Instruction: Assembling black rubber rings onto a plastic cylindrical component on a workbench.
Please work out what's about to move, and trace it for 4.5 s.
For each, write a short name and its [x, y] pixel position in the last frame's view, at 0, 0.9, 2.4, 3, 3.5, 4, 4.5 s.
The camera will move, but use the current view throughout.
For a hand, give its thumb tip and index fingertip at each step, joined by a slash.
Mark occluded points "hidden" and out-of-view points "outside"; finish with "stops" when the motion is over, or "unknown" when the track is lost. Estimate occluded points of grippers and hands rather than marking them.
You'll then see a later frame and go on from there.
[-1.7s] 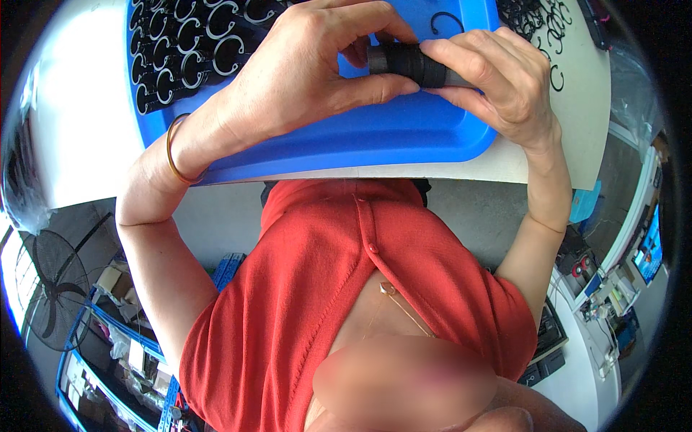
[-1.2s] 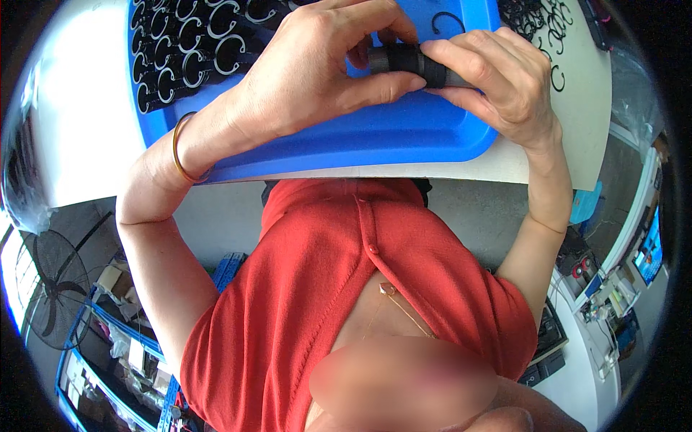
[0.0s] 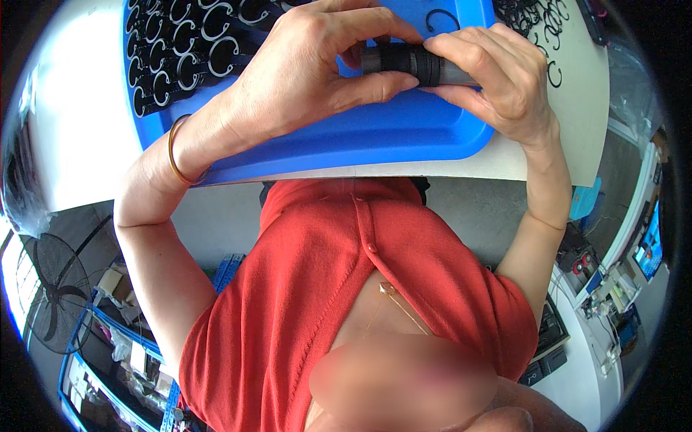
right hand: [436, 90]/[428, 43] [436, 90]/[431, 42] [438, 90]/[443, 42] stops

